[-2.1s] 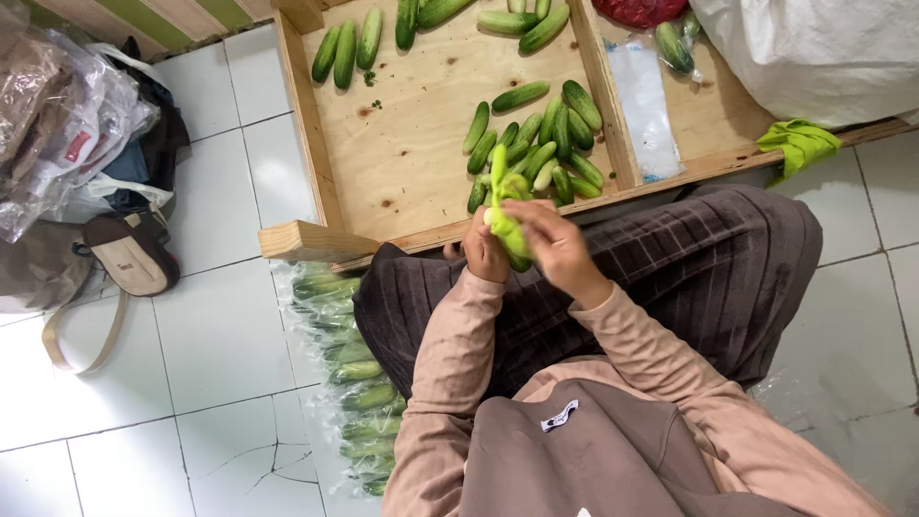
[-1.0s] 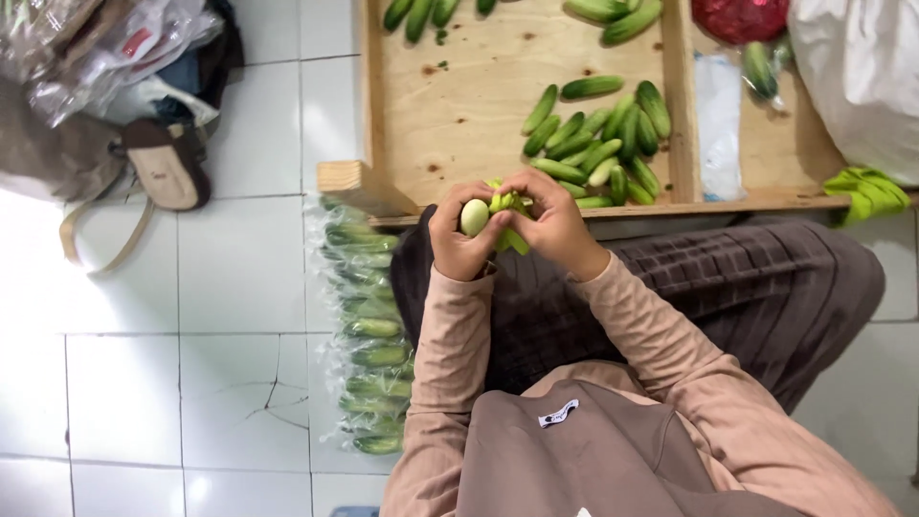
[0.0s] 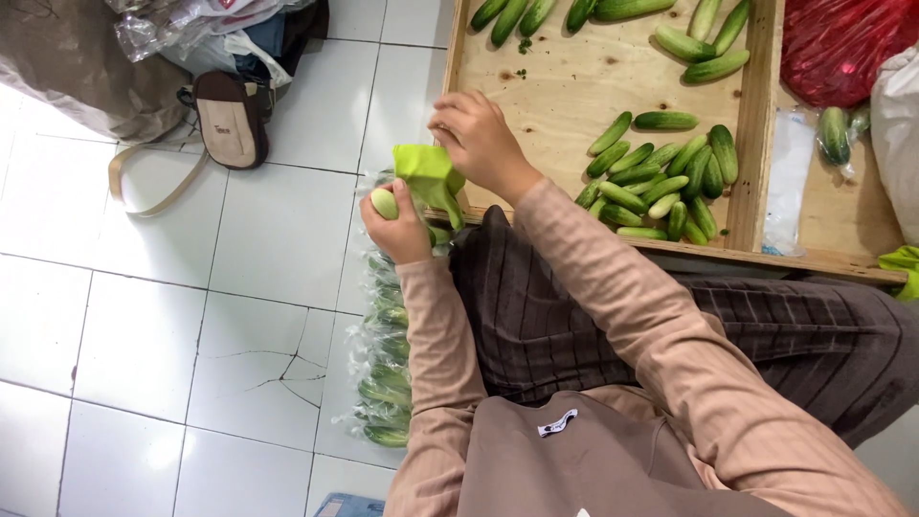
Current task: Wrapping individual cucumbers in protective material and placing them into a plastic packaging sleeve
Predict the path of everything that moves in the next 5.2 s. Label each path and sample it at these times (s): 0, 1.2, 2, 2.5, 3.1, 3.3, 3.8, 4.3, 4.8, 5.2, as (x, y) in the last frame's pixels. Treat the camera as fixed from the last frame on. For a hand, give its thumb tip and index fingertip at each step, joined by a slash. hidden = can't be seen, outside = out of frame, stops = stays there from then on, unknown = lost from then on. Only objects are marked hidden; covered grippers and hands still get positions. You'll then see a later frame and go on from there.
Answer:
pale green cucumber: (383, 204) (787, 269) (778, 264) (782, 264) (786, 264) (793, 265) (792, 264) (795, 266) (800, 265) (808, 263)
lime green cloth: (428, 175) (454, 173) stops
clear plastic sleeve: hidden hidden hidden hidden hidden hidden hidden hidden (830, 201) (876, 161)
left hand: (396, 182)/(393, 192) (739, 237)/(741, 223) (759, 249)/(744, 242) (748, 232)/(741, 230) (759, 231)/(746, 233) (762, 232)/(749, 233) (764, 232)/(748, 235) (766, 231)/(752, 234) (816, 217)/(816, 211) (856, 157)/(856, 157)
right hand: (435, 133)/(432, 129) (788, 274)/(789, 251) (783, 267)/(780, 249) (787, 266)/(784, 249) (790, 265)/(788, 248) (799, 264)/(794, 248) (799, 265)/(794, 248) (801, 265)/(797, 249) (809, 264)/(804, 246) (818, 261)/(811, 243)

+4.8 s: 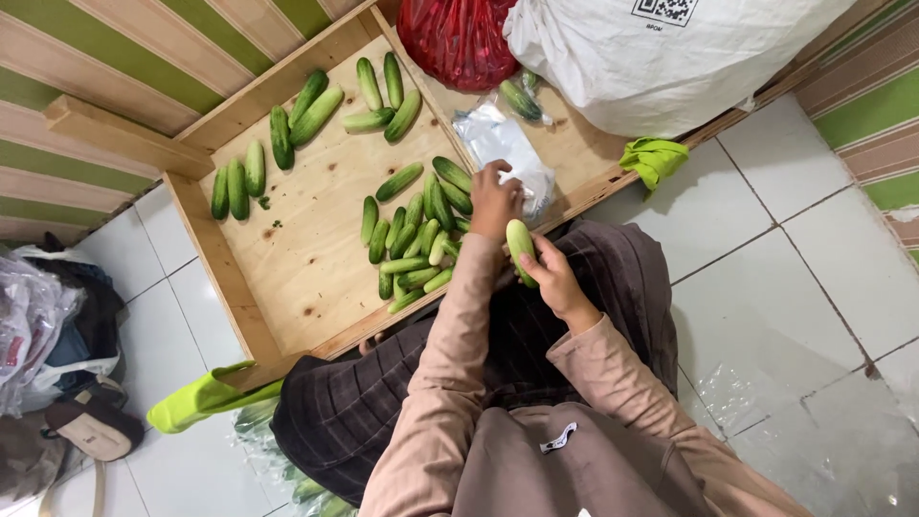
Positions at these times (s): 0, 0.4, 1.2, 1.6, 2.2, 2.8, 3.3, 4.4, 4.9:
pale green cucumber: (521, 250) (520, 248) (539, 240) (534, 254) (506, 290) (507, 280) (498, 286) (376, 343) (350, 365)
clear plastic sleeve: (520, 175) (488, 155) (520, 209) (479, 254) (447, 303) (420, 314) (418, 321) (354, 334) (350, 354)
left hand: (522, 193)/(518, 189) (473, 163)/(475, 161) (505, 227)/(499, 230) (493, 279)/(490, 275) (430, 301)/(434, 307) (348, 334)/(347, 318) (341, 335)/(343, 332) (362, 331)/(339, 330) (360, 343)/(337, 342)
right hand: (520, 249)/(518, 230) (519, 247)/(516, 228) (516, 246)/(540, 218) (495, 264)/(518, 250) (474, 300)/(487, 284) (474, 287)/(491, 272) (463, 299)/(481, 279) (378, 350)/(371, 339) (351, 370)/(344, 359)

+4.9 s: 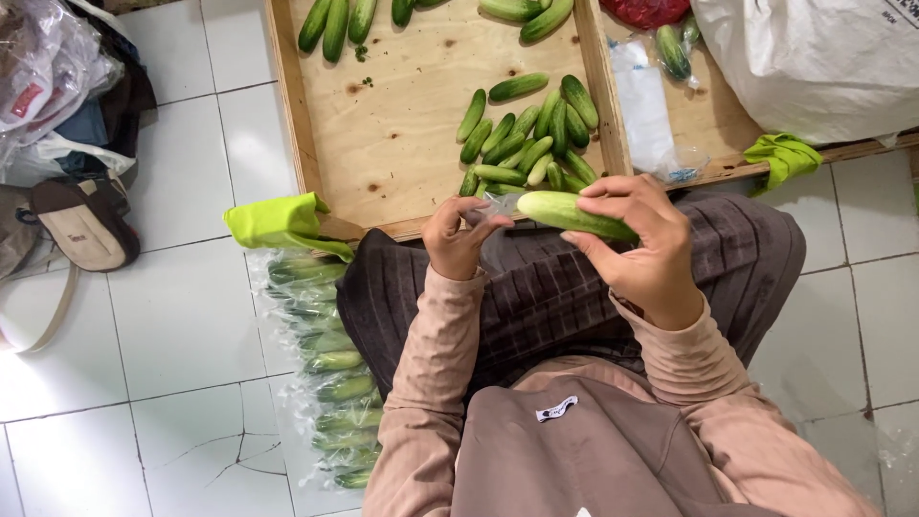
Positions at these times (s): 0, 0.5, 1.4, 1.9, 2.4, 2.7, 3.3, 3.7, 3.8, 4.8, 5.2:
pale green cucumber: (574, 215) (554, 220) (502, 223) (503, 244) (527, 272) (517, 263) (509, 274) (507, 270) (508, 273) hidden hidden
clear plastic sleeve: (495, 224) (500, 218) (498, 223) (501, 242) (522, 263) (517, 238) (509, 243) (504, 226) (506, 230) (560, 260) (554, 263)
left hand: (511, 216)/(486, 207) (522, 226)/(508, 217) (472, 203)/(494, 200) (486, 234)/(506, 224) (506, 281)/(539, 235) (540, 240)/(532, 253) (526, 234)/(529, 248) (499, 213)/(511, 250) (501, 212)/(512, 253) (557, 255)/(565, 269) (560, 260)/(544, 285)
right hand: (564, 223)/(578, 205) (556, 229)/(547, 224) (488, 245)/(493, 189) (500, 247)/(495, 224) (533, 253)/(535, 257) (528, 203)/(530, 201) (496, 216)/(503, 214) (555, 187)/(548, 161) (541, 233)/(531, 163) (549, 249)/(556, 251) (559, 280)/(545, 261)

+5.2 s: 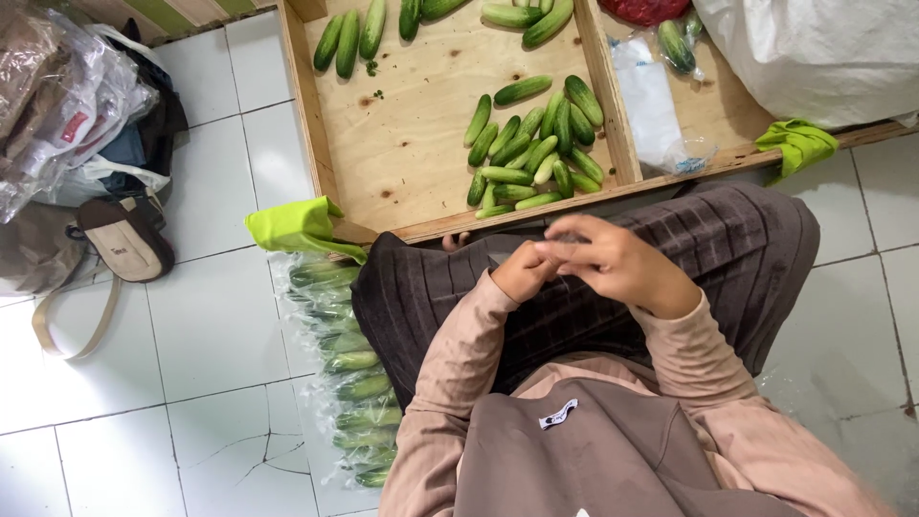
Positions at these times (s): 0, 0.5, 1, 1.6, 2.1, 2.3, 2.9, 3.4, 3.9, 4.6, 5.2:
pale green cucumber: hidden hidden hidden (579, 278) (643, 279) (625, 223) (575, 205) (569, 233) (588, 238) (598, 227) (611, 234)
clear plastic sleeve: (553, 253) (565, 258) (577, 263) (581, 269) (632, 270) (618, 225) (572, 206) (565, 229) (583, 240) (591, 228) (605, 237)
left hand: (562, 252)/(548, 277) (573, 264)/(560, 284) (572, 266)/(565, 268) (600, 228)/(588, 227) (593, 210)/(587, 207) (582, 205)/(577, 205) (559, 219)/(549, 221) (559, 217)/(552, 222) (592, 249)/(587, 246) (577, 235)/(572, 232) (602, 244)/(598, 238)
right hand: (554, 266)/(539, 248) (578, 265)/(568, 261) (588, 259)/(593, 264) (580, 211)/(575, 210) (613, 239)/(585, 226) (583, 223)/(598, 232) (556, 220)/(559, 225) (568, 236)/(567, 237) (591, 238)/(590, 236) (596, 237)/(600, 237) (620, 234)/(616, 239)

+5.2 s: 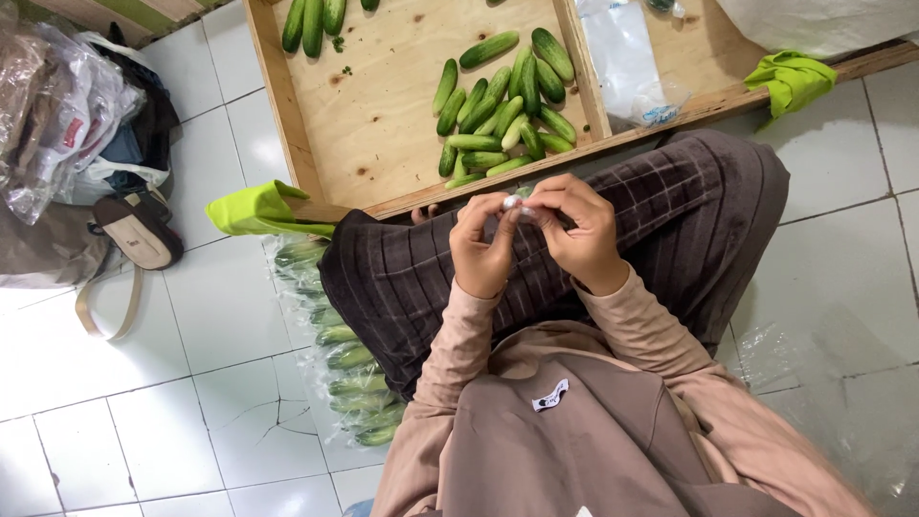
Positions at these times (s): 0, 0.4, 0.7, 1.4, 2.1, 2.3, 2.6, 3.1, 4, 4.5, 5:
pale green cucumber: (523, 198) (521, 206) (519, 232) (504, 244) (503, 228) (509, 242) (519, 246) (517, 244) (523, 242) (504, 237) (408, 254)
clear plastic sleeve: (517, 201) (516, 208) (518, 227) (510, 237) (500, 228) (507, 236) (516, 241) (514, 237) (522, 236) (503, 230) (401, 250)
left hand: (520, 208)/(514, 203) (524, 217)/(516, 211) (524, 232)/(517, 225) (522, 227)/(518, 225) (500, 223)/(494, 219) (505, 226)/(500, 221) (517, 228)/(517, 230) (515, 225)/(513, 225) (529, 230)/(525, 216) (505, 226)/(497, 209) (384, 242)/(361, 233)
right hand: (527, 197)/(523, 203) (525, 202)/(523, 212) (516, 222)/(511, 215) (519, 224)/(526, 227) (512, 226)/(510, 214) (508, 229)/(506, 223) (516, 219)/(518, 224) (514, 207)/(518, 220) (526, 203)/(524, 215) (504, 204)/(499, 206) (404, 272)/(397, 237)

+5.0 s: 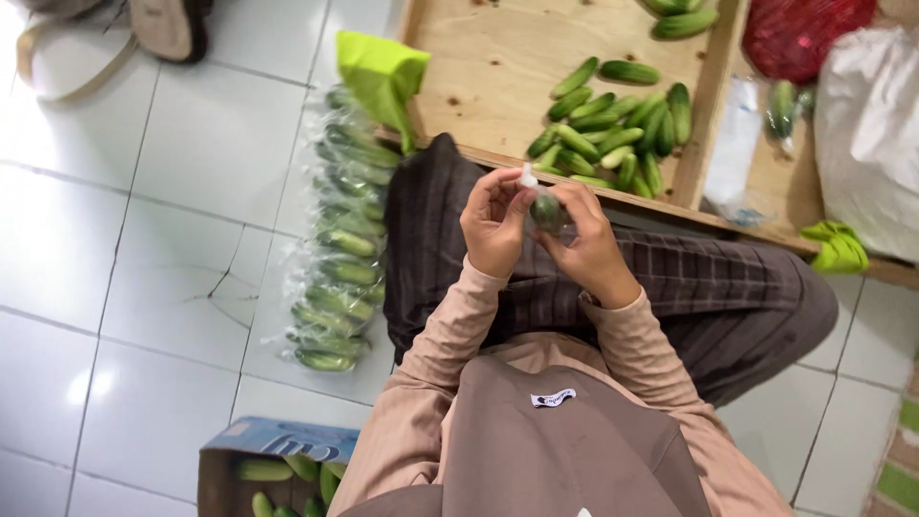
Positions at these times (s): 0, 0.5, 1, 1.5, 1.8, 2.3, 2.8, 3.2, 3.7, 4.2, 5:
pale green cucumber: (547, 213) (364, 126) (363, 127) (343, 128) hidden hidden hidden hidden hidden hidden hidden
clear plastic sleeve: (543, 205) (361, 128) (358, 129) (337, 129) hidden hidden hidden hidden hidden hidden hidden
left hand: (532, 189)/(519, 167) (397, 195)/(385, 176) (390, 194)/(387, 180) (414, 204)/(406, 194) (399, 202)/(394, 187) (489, 174)/(486, 160) (599, 244)/(600, 232) (605, 242)/(606, 233) (677, 236)/(682, 227) (712, 201)/(704, 221) (703, 204)/(703, 208)
right hand: (526, 227)/(542, 190) (366, 153)/(359, 111) (369, 134)/(373, 138) (349, 145)/(353, 146) (362, 175)/(374, 168) (522, 174)/(524, 175) (653, 197)/(652, 204) (766, 231)/(756, 213) (751, 208)/(754, 204) (749, 216)/(745, 215) (777, 178)/(776, 180)

